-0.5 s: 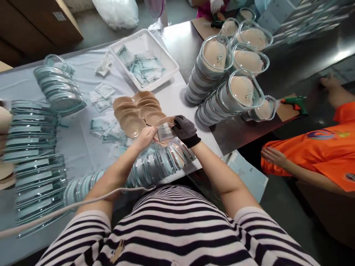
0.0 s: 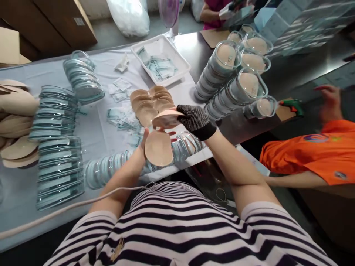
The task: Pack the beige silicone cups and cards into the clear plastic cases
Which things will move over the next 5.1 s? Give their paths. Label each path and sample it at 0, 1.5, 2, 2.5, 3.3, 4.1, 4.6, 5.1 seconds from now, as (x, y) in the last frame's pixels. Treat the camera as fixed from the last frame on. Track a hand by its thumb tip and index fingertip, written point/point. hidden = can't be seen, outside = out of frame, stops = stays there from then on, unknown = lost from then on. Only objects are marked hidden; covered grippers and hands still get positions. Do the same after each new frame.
beige silicone cup pair: (162, 137) (186, 157) (186, 154) hidden hidden hidden hidden hidden
beige silicone cup pair: (153, 114) (153, 114) (153, 114) (153, 114) (153, 114) (170, 115) (156, 142) (165, 166)
small white and teal packet: hidden hidden hidden hidden (171, 129) (176, 117) (160, 125) hidden
left hand: (147, 123)/(169, 129) (185, 165)/(182, 158) (186, 161)/(184, 157) (169, 134)/(169, 129) (173, 126)/(170, 128) (174, 108)/(174, 110) (142, 132)/(162, 136) (156, 150)/(166, 156)
right hand: (174, 117)/(170, 111) (189, 165)/(189, 162) unknown

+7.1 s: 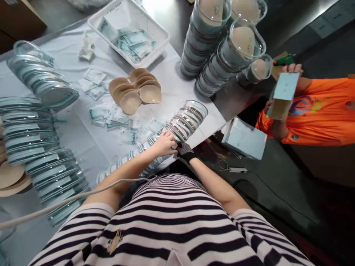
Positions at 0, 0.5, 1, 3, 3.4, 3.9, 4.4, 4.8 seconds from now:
beige silicone cup pair: (140, 98) (140, 98) (140, 98) (153, 144) (164, 137) (167, 146) (170, 153) (167, 149)
left hand: (176, 148)/(174, 145) (149, 122)/(148, 124) (160, 134)/(157, 137) (131, 136)/(158, 130) (145, 132)/(160, 135) (161, 155)/(166, 147) (166, 161)/(161, 155) (168, 162)/(167, 157)

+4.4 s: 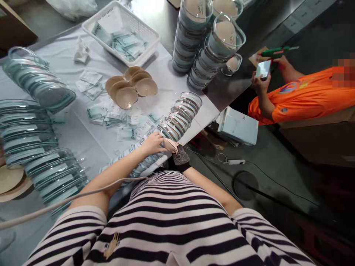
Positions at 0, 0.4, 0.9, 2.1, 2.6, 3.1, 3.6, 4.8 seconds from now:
beige silicone cup pair: (136, 92) (136, 92) (136, 92) (136, 92) (136, 92) (154, 92) (138, 138) (173, 158)
small white and teal packet: hidden hidden hidden (137, 111) (150, 100) (158, 93) (134, 120) hidden
left hand: (168, 151)/(162, 146) (169, 152)/(168, 147) (167, 142)/(165, 141) (139, 115)/(139, 116) (144, 96)/(144, 98) (151, 85)/(154, 89) (116, 127)/(143, 129) (156, 153)/(157, 144)

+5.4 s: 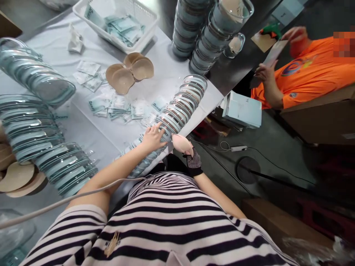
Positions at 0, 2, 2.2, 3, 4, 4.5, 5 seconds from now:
beige silicone cup pair: (182, 144) (168, 138) hidden hidden hidden hidden hidden
beige silicone cup pair: (133, 75) (133, 75) (133, 75) (133, 75) (133, 75) (158, 81) (144, 112)
small white and teal packet: hidden hidden hidden hidden (155, 83) (162, 75) hidden
left hand: (166, 142)/(165, 129) (170, 147)/(168, 140) (170, 146)/(167, 141) (139, 110)/(136, 111) (147, 75)/(144, 79) (152, 71)/(153, 73) (128, 111)/(143, 116)
right hand: (186, 149)/(189, 141) (169, 139)/(169, 139) unknown

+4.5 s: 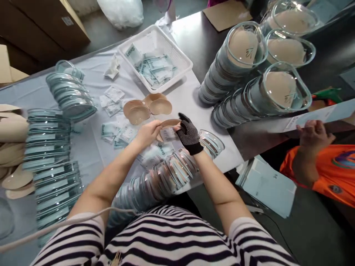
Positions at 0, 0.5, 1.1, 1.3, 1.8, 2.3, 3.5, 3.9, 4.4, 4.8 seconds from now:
beige silicone cup pair: (168, 127) (139, 164) (124, 223) (141, 214) (154, 201) (150, 193) hidden hidden hidden hidden
beige silicone cup pair: (150, 111) (150, 111) (150, 111) (150, 111) (150, 111) (150, 111) (150, 111) (150, 111) (166, 128) (133, 171)
small white and teal packet: hidden hidden hidden hidden hidden hidden (144, 150) (159, 144) (172, 139) (133, 179)
left hand: (161, 124)/(164, 123) (108, 184)/(129, 181) (114, 210)/(127, 210) (119, 206)/(132, 208) (139, 215)/(141, 205) (140, 214)/(141, 204) (137, 145)/(142, 146) (155, 134)/(153, 137) (158, 123)/(160, 122) (124, 178)/(134, 165)

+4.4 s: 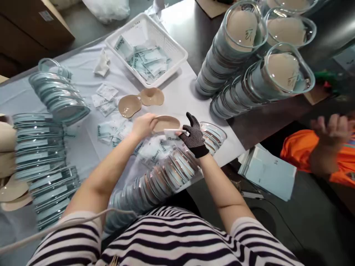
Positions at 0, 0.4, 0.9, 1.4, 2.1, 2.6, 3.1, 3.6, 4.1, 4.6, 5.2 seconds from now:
beige silicone cup pair: (165, 124) (135, 171) (100, 228) (152, 231) (143, 207) (140, 202) (139, 198) hidden hidden hidden hidden
beige silicone cup pair: (140, 101) (140, 101) (140, 101) (140, 101) (140, 101) (140, 101) (140, 101) (140, 101) (140, 101) (140, 101) (152, 123)
small white and teal packet: (173, 134) (136, 179) hidden hidden hidden hidden hidden hidden hidden hidden hidden
small white and teal packet: hidden hidden hidden hidden hidden hidden hidden hidden (145, 150) (161, 135) (153, 132)
left hand: (156, 119)/(159, 118) (127, 179)/(136, 165) (89, 209)/(114, 199) (127, 216)/(133, 208) (133, 223)/(130, 212) (125, 210)/(130, 209) (127, 205)/(132, 205) (131, 170)/(135, 166) (148, 152)/(148, 151) (151, 110)/(150, 111) (138, 130)/(138, 137)
right hand: (175, 132)/(178, 133) (136, 176)/(139, 163) (90, 265)/(96, 231) (151, 247)/(157, 229) (145, 215)/(150, 203) (144, 206)/(147, 201) (140, 202)/(142, 198) (136, 211)/(137, 208) (148, 144)/(146, 140) (166, 132)/(167, 136) (152, 123)/(157, 124)

